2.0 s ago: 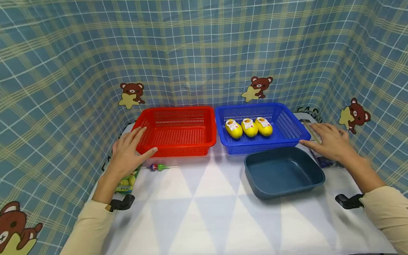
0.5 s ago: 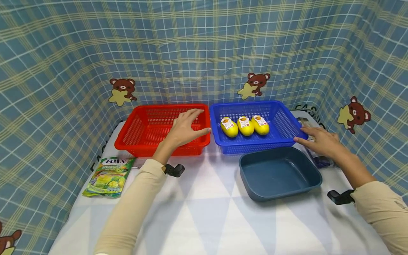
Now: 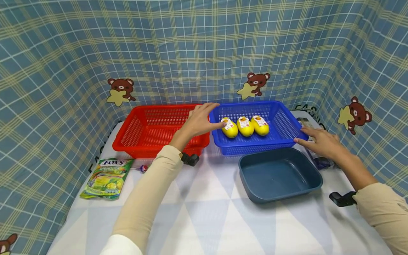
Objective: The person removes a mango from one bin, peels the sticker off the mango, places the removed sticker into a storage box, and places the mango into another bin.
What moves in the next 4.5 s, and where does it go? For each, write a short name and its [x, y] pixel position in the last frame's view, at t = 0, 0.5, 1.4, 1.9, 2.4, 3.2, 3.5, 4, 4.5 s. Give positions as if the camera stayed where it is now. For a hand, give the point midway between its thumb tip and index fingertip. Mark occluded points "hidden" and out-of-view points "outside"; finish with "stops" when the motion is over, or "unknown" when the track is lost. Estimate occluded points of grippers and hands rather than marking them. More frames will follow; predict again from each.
left hand: [220, 114] [228, 110] [233, 113] [231, 116] [231, 117] [229, 125] [228, 128] [229, 129] [228, 132]

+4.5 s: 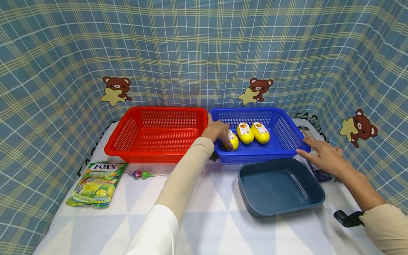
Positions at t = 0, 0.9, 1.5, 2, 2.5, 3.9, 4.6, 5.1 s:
yellow mango: [231, 141] [235, 130] [227, 141] [219, 154] [215, 171] [206, 198] stops
white fruit label sticker: [231, 136] [232, 125] [223, 136] [214, 150] [210, 168] [201, 195] stops
left hand: [228, 138] [233, 129] [225, 139] [216, 153] [212, 171] [203, 199] stops
right hand: [299, 145] [300, 144] [301, 144] [301, 144] [301, 144] [301, 144] [263, 160] [230, 172]

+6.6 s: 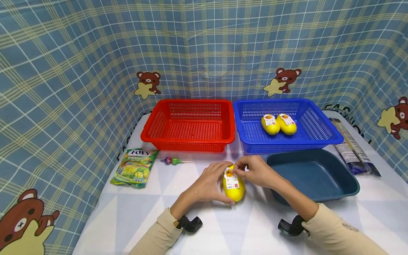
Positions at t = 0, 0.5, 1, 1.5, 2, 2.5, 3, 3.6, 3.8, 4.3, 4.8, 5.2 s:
white fruit label sticker: [231, 179] [233, 182] [264, 169] [279, 169] [282, 172] [282, 177] [280, 181] stops
right hand: [233, 173] [237, 175] [268, 163] [282, 163] [284, 164] [283, 171] [282, 176] [281, 175] [281, 169] [269, 166] [254, 171] [243, 174]

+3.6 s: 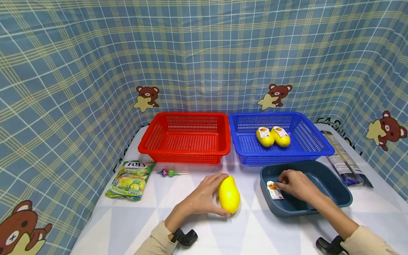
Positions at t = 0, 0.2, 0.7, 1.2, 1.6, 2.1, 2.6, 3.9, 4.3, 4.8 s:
yellow mango: [229, 195] [229, 195] [229, 195] [229, 195] [229, 194] [229, 194] [228, 194] [228, 194] [228, 193] [224, 186]
left hand: [227, 195] [227, 195] [227, 195] [227, 195] [227, 195] [227, 194] [225, 193] [158, 142] [148, 145] [143, 146]
right hand: [276, 185] [275, 179] [264, 176] [249, 181] [238, 184] [231, 189] [229, 193] [227, 194] [226, 194] [224, 186]

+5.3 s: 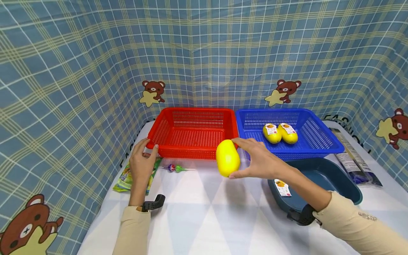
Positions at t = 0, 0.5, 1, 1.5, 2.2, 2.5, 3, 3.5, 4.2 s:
yellow mango: [228, 158] [218, 137] [205, 123] [194, 117] [186, 119] [180, 120] [178, 123] [176, 133] [173, 132]
right hand: [228, 159] [218, 137] [206, 123] [194, 117] [184, 120] [178, 121] [176, 124] [175, 134] [172, 130]

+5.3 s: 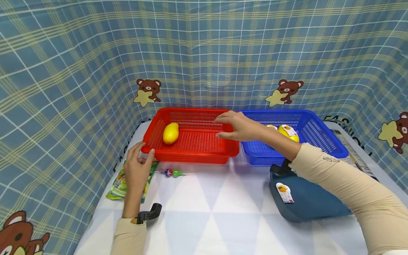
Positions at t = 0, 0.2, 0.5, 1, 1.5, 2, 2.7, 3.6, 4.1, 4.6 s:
left hand: [146, 147] [146, 147] [146, 147] [147, 147] [147, 147] [147, 148] [147, 148] [151, 144] [206, 130] [248, 116]
right hand: [213, 130] [225, 135] [242, 140] [268, 145] [291, 149] [310, 148] [333, 146] [337, 147] stops

